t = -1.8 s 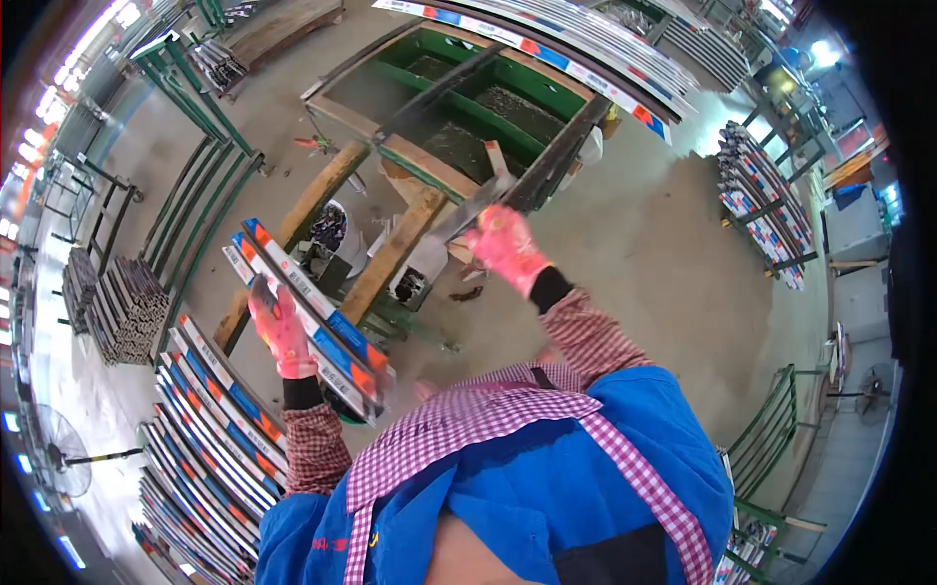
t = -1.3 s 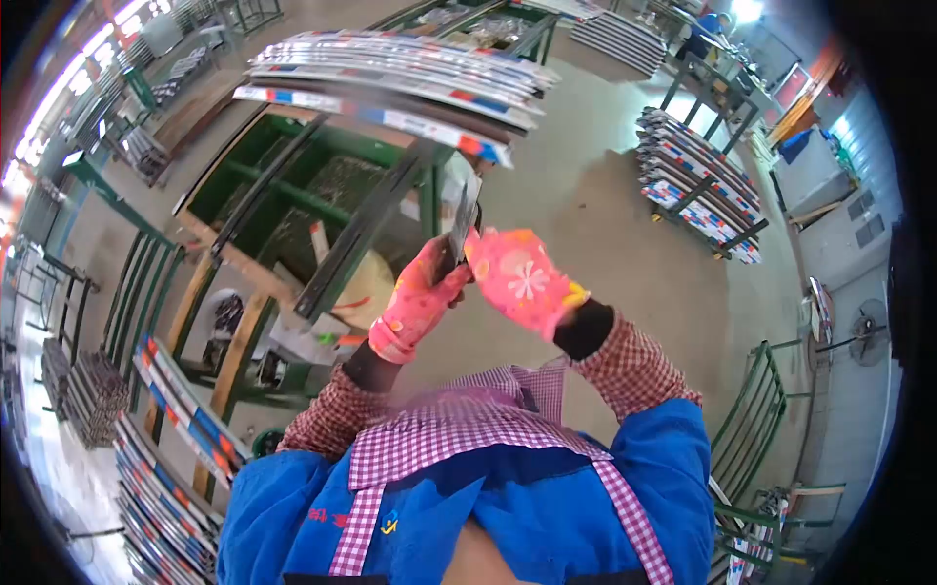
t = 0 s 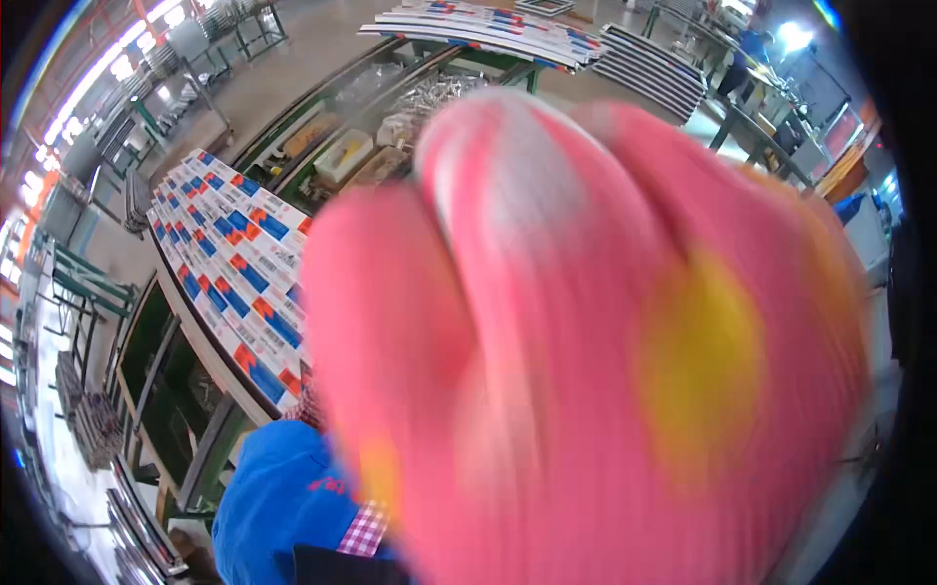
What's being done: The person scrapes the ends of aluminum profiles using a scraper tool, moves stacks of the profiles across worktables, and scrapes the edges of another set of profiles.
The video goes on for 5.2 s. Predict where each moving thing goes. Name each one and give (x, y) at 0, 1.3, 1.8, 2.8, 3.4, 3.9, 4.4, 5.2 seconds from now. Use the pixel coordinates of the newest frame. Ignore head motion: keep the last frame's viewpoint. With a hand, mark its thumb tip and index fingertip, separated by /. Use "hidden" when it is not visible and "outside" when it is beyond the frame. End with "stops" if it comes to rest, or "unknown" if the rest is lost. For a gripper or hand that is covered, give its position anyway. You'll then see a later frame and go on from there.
flat metal scraper: hidden (588, 71) (586, 70) (604, 63) (578, 73) (581, 78) (579, 53) (580, 31)
bundle of labeled aluminum profiles: (476, 35) (476, 35) (498, 36) (501, 27) (489, 36) (485, 35) (483, 28) (502, 25)
left hand: (442, 283)/(444, 268) (498, 50)/(499, 56) (471, 45)/(469, 48) (477, 40)/(481, 48) (464, 60)/(473, 62) (467, 61)/(476, 65) (465, 57)/(475, 62) (448, 29)/(465, 34)
right hand: (472, 260)/(468, 226) (577, 71)/(575, 72) (581, 63)/(578, 70) (601, 52)/(599, 59) (585, 62)/(581, 70) (587, 67)/(583, 78) (560, 60)/(569, 53) (577, 35)/(574, 33)

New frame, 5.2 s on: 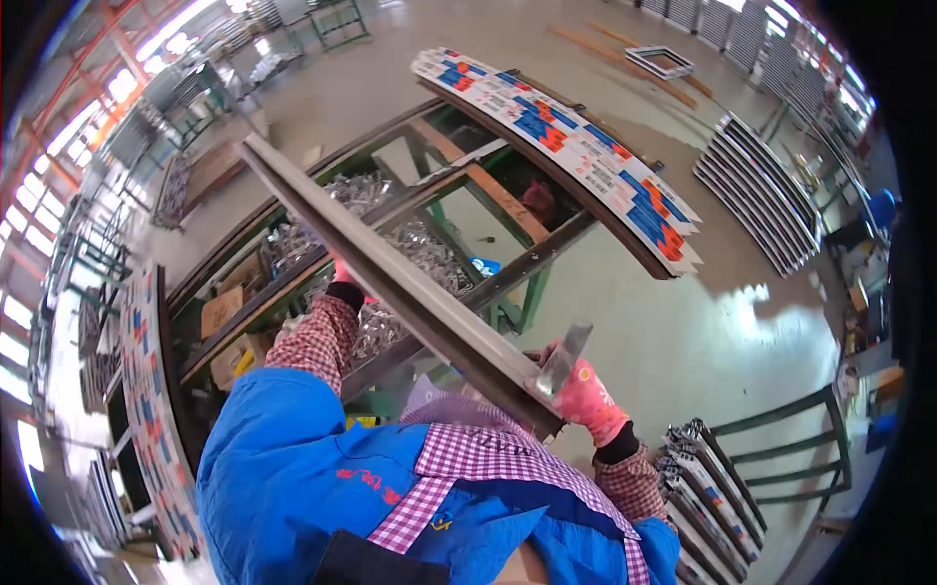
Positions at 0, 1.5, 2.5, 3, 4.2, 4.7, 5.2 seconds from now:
flat metal scraper: (564, 360) (571, 307) (657, 178) (660, 181) (660, 203) (660, 211) hidden
bundle of labeled aluminum profiles: (398, 285) (401, 276) (332, 278) stops
bundle of labeled aluminum profiles: (564, 143) (564, 143) (562, 155) (558, 145) (575, 164) (560, 170) (564, 169)
left hand: (335, 240)/(372, 241) (413, 244)/(377, 246) (531, 151)/(544, 146) (540, 148)/(551, 145) (609, 199)/(576, 181) (666, 288)/(647, 270) (658, 341)/(639, 334)
right hand: (535, 387)/(541, 365) (558, 333)/(569, 322) (639, 189)/(644, 177) (637, 198)/(639, 178) (648, 210)/(651, 217) (661, 212)/(648, 220) (672, 220)/(652, 227)

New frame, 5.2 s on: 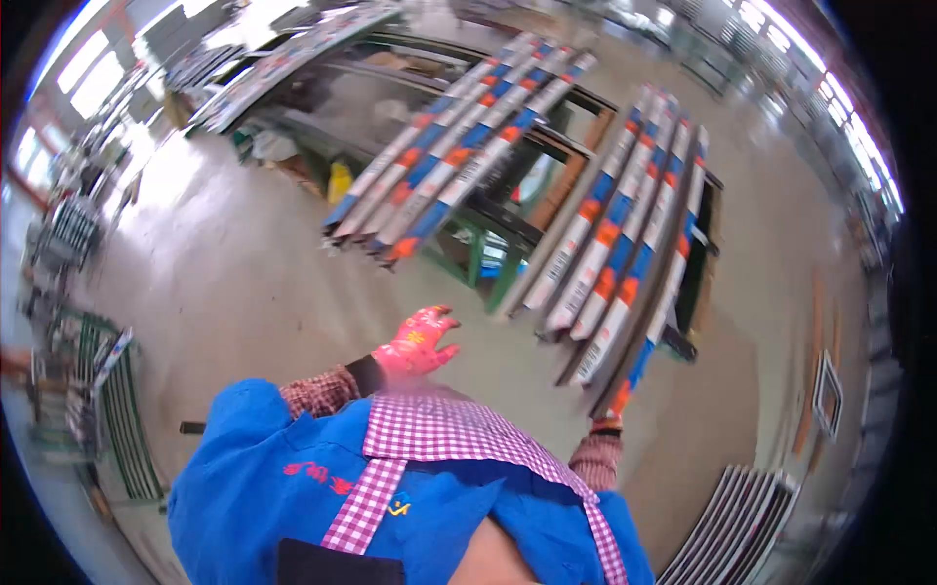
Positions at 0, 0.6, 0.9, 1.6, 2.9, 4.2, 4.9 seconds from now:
flat metal scraper: hidden hidden hidden (312, 103) (265, 99) (256, 126) (259, 125)
bundle of labeled aluminum profiles: (622, 234) (426, 60) stops
bundle of labeled aluminum profiles: (300, 61) (300, 61) (300, 61) (300, 61) (323, 82) (340, 94) (335, 97)
left hand: (454, 350)/(456, 324) (250, 260)/(259, 255) (226, 192)/(233, 185) (197, 119)/(203, 123) (249, 99)/(254, 101) (314, 74)/(322, 78) (281, 62)/(289, 70)
right hand: (629, 377)/(612, 358) (633, 314)/(644, 314) (467, 154)/(490, 138) (312, 97)/(313, 106) (250, 106)/(271, 98) (257, 127)/(269, 119) (270, 122)/(274, 128)

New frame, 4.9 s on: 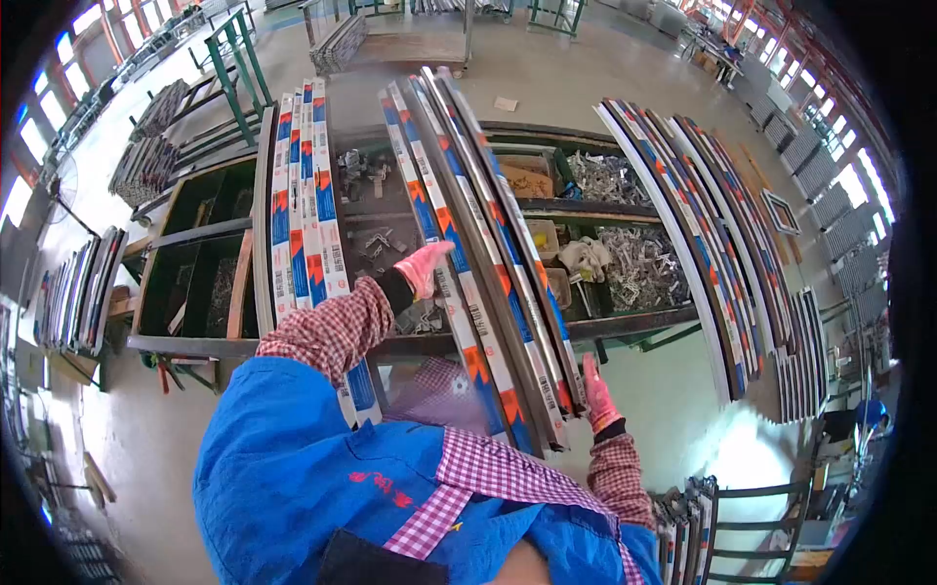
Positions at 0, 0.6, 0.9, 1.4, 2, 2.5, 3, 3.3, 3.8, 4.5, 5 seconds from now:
flat metal scraper: (571, 382) (592, 378) (601, 375) (408, 364) (381, 334) (347, 371) (336, 372) (340, 381) (346, 374) (331, 386) (322, 406)
bundle of labeled aluminum profiles: (476, 256) (491, 255) (504, 250) stops
bundle of labeled aluminum profiles: (305, 227) (305, 227) (315, 260) (339, 260) (354, 271) (352, 258) (350, 250) (358, 262) (324, 269) (324, 279) (306, 295)
left hand: (453, 246)/(460, 253) (356, 310)/(349, 291) (272, 382)/(281, 375) (300, 391)/(296, 370) (286, 296)/(285, 271) (291, 305)/(292, 274) (320, 240)/(336, 240) (344, 239)/(361, 241) (304, 240)/(322, 245) (272, 233)/(296, 240) (257, 278)/(259, 264)
right hand: (576, 365)/(562, 367) (565, 387)/(577, 374) (580, 390)/(589, 380) (376, 385)/(394, 360) (345, 350)/(370, 342) (311, 388)/(354, 351) (303, 388)/(357, 345) (310, 385)/(353, 352) (297, 383)/(329, 392) (299, 397)/(323, 370) (298, 420)/(304, 382)

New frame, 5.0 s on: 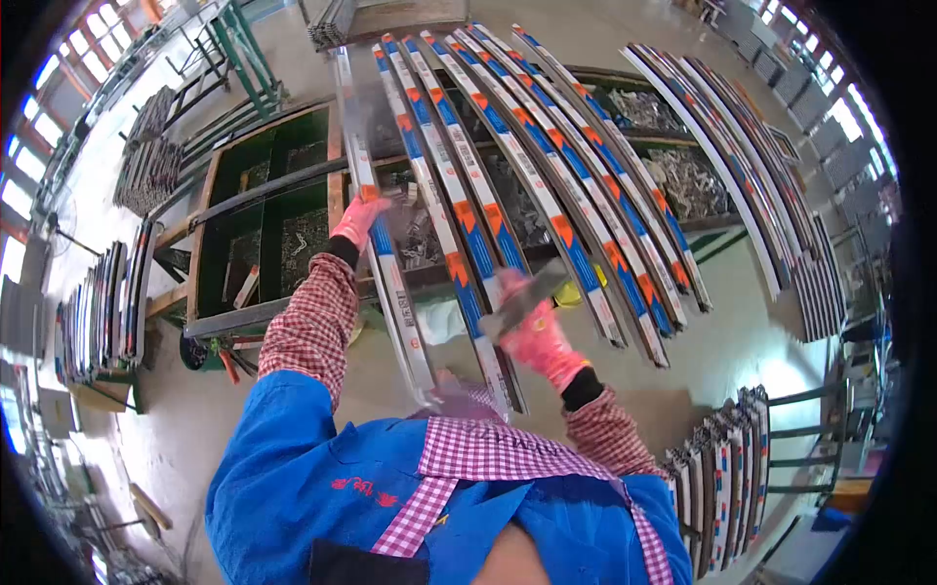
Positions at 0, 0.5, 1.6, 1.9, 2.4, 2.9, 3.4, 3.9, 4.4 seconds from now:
flat metal scraper: (524, 300) (588, 330) (719, 309) (776, 335) (806, 319) (805, 290) (790, 293) (793, 322) (789, 306)
bundle of labeled aluminum profiles: (432, 219) (475, 262) (856, 279) stops
left hand: (387, 201)/(381, 190) (382, 241)/(376, 236) (731, 284)/(738, 267) (776, 344)/(768, 334) (792, 327)/(791, 318) (797, 309)/(793, 301) (794, 303)/(790, 306) (796, 328)/(793, 329) (791, 308)/(786, 316)
right hand: (494, 326)/(500, 280) (567, 356)/(579, 347) (709, 329)/(707, 324) (768, 351)/(767, 351) (810, 315)/(803, 323) (811, 294)/(803, 302) (819, 296)/(809, 296) (791, 286)/(788, 262) (784, 280)/(782, 259)

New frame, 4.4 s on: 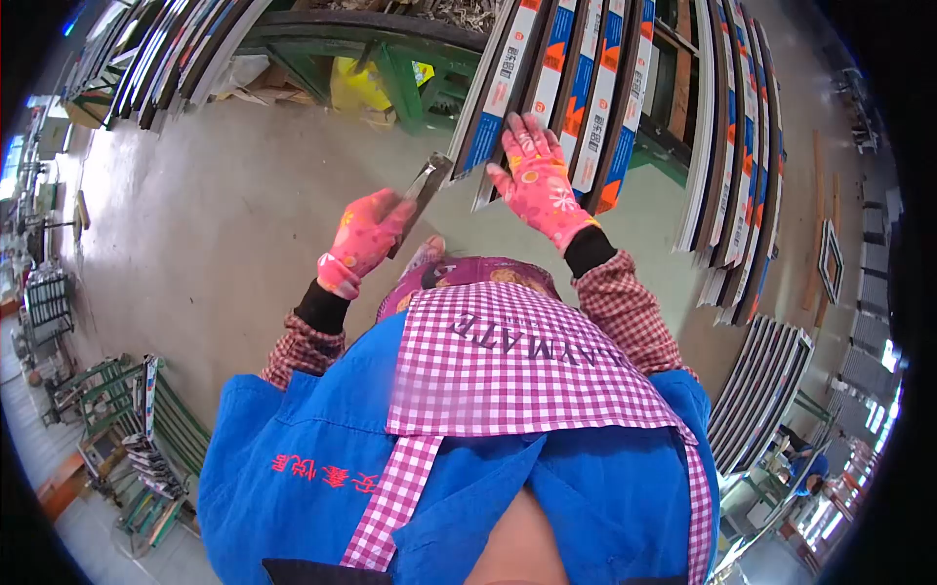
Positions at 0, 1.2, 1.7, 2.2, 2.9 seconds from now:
flat metal scraper: (419, 202) (464, 134) (471, 131) (470, 128) (494, 189)
left hand: (410, 203)/(403, 217) (455, 147)/(442, 146) (457, 143)/(445, 139) (464, 141)/(449, 137) (482, 209)/(467, 208)
right hand: (493, 171)/(509, 126) (472, 179)/(481, 153) (662, 75)/(657, 74) (628, 65)/(624, 54) (555, 165)/(544, 141)

